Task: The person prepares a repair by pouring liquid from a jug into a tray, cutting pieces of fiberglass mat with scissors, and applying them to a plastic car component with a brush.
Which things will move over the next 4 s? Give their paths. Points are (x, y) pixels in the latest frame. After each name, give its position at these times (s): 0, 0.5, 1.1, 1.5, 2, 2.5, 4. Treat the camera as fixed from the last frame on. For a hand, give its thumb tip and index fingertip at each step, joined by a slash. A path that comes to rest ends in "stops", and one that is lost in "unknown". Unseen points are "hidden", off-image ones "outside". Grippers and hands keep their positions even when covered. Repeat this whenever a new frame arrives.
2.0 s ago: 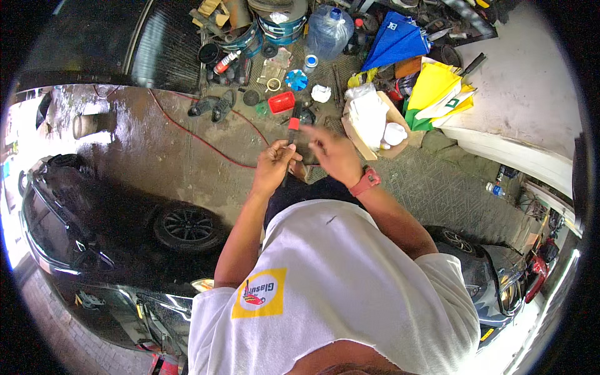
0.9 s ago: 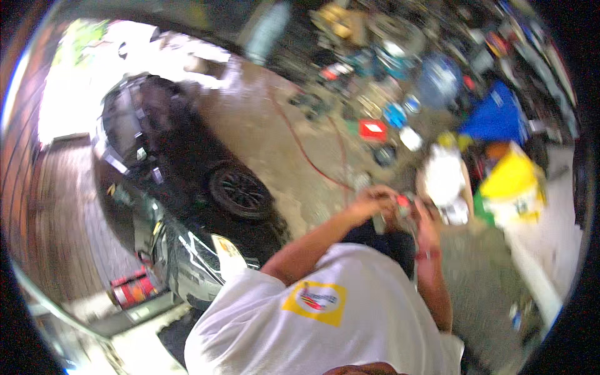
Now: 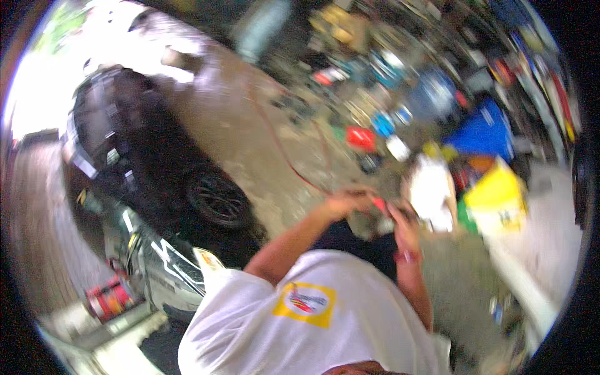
black brush with red band: (383, 206) (399, 238) (399, 242) (384, 229) (371, 220) (389, 217) (395, 164)
left hand: (372, 200)/(376, 196) (379, 233)/(378, 232) (380, 235)/(380, 233) (355, 210)/(362, 210) (352, 211)/(352, 210) (364, 209)/(365, 210) (339, 139)/(338, 132)
right hand: (392, 207)/(390, 207) (403, 237)/(401, 238) (403, 246)/(401, 242) (385, 234)/(384, 229) (376, 221)/(373, 220) (394, 214)/(392, 216) (396, 169)/(394, 165)

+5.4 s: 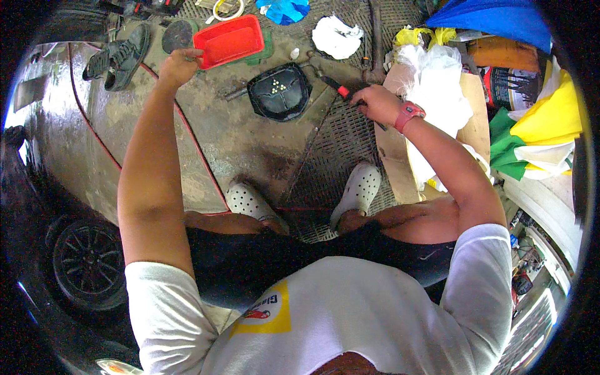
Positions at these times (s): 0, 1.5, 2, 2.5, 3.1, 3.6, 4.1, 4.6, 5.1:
black brush with red band: (349, 96) (310, 36) (312, 43) (315, 41) (317, 55) (356, 118) hidden hidden hidden
left hand: (199, 60)/(199, 52) (281, 3)/outside (281, 10)/outside outside (279, 14)/(266, 15) (196, 57)/(183, 51) (204, 63)/(195, 74) (261, 84)/(256, 71) (255, 76)/(253, 71)
right hand: (361, 107)/(355, 103) (325, 60)/(320, 59) (324, 67)/(323, 62) (325, 66)/(327, 60) (326, 79)/(326, 73) (356, 138)/(361, 135) (333, 102)/(336, 95) (319, 100)/(316, 85) (333, 94)/(330, 83)

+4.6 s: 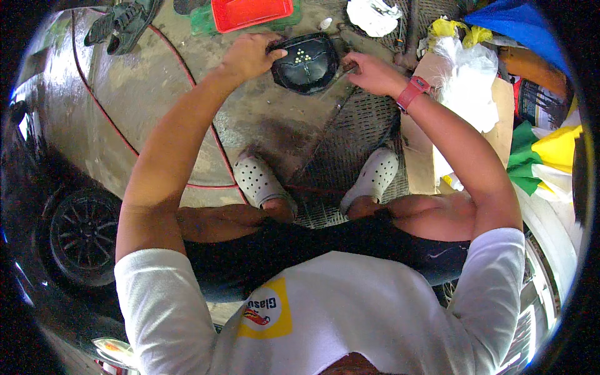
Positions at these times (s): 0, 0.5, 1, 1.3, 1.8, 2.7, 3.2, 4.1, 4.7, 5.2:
black steering wheel airbag cover: (305, 64) (306, 65) (315, 61) (310, 56) (308, 50) (314, 46) (315, 39) (324, 21) (323, 17) outside
left hand: (285, 51)/(280, 38) (279, 42)/(276, 37) (278, 37)/(274, 39) (275, 34)/(275, 37) (274, 28)/(274, 31) (274, 21)/(274, 24) (272, 15)/(273, 19) outside outside outside
right hand: (347, 76)/(345, 60) (362, 72)/(360, 60) (368, 71)/(365, 60) (377, 76)/(371, 66) (373, 76)/(370, 70) (379, 77)/(373, 70) (377, 75)/(374, 67) (375, 76)/(377, 70) (374, 75)/(377, 71) (370, 76)/(364, 62)

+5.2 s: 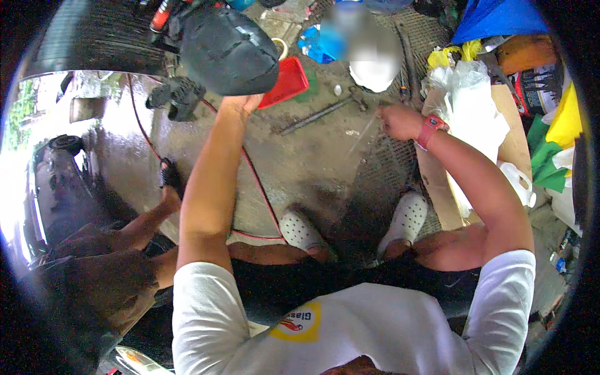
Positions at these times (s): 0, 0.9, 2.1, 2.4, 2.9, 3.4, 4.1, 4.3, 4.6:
black steering wheel airbag cover: (229, 53) (174, 95) (185, 97) (182, 101) (221, 82) (236, 70) (321, 104) (327, 113) (329, 122)
left hand: (246, 57)/(252, 50) (185, 59)/(209, 42) (181, 58)/(216, 37) (182, 65)/(212, 44) (200, 43)/(222, 26) (215, 35)/(235, 27) (292, 77)/(289, 73) (300, 91)/(296, 89) (303, 105)/(298, 104)
right hand: (384, 127)/(377, 116) (380, 125)/(375, 114) (383, 128)/(379, 115) (380, 125)/(375, 113) (387, 123)/(385, 113) (382, 124)/(376, 111) (399, 123)/(394, 113) (403, 121)/(400, 115) (402, 120)/(395, 114)

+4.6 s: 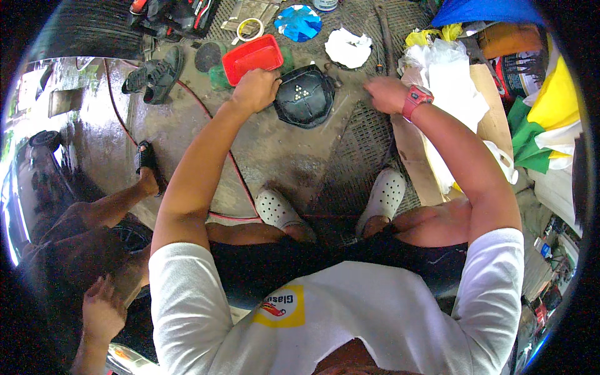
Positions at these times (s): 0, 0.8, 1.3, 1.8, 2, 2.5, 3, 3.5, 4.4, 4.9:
white plastic jug of pink resin: (502, 162) (502, 162) (502, 162) (502, 162) (502, 162) (502, 162) (502, 162) (502, 162) (488, 169) (482, 171)
left hand: (278, 81)/(274, 81) (272, 91)/(269, 86) (271, 94)/(269, 87) (271, 89)/(267, 81) (281, 75)/(273, 70) (356, 77)/(360, 66) (420, 137)/(421, 127) (427, 134)/(427, 133) (419, 83)/(412, 79) (218, 67)/(209, 65)
right hand: (378, 97)/(371, 91) (376, 99)/(370, 90) (375, 101)/(368, 91) (381, 66)/(370, 54) (472, 41)/(472, 32) (431, 134)/(437, 118) (457, 129)/(460, 128) (433, 153)/(443, 145) (505, 204)/(504, 173) (508, 188)/(499, 172)

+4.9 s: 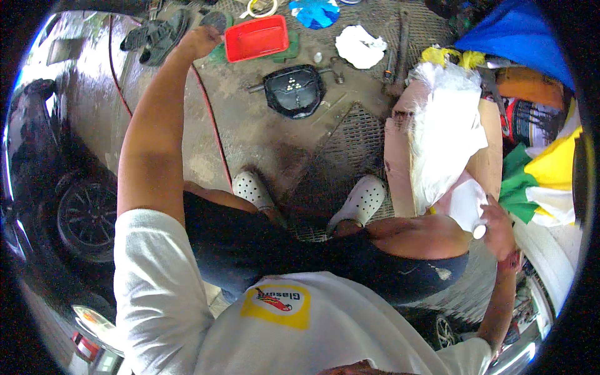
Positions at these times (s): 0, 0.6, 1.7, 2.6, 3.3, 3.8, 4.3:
red plastic tray: (256, 38) (259, 40) (239, 115) stops
white plastic jug of pink resin: (466, 204) (527, 195) (301, 157) (308, 147) (309, 157) stops
left hand: (223, 37)/(215, 33) (230, 42)/(228, 42) (234, 167)/(244, 134) (279, 182)/(301, 171) (279, 183)/(291, 166) (285, 190)/(293, 167) (285, 188)/(297, 165)

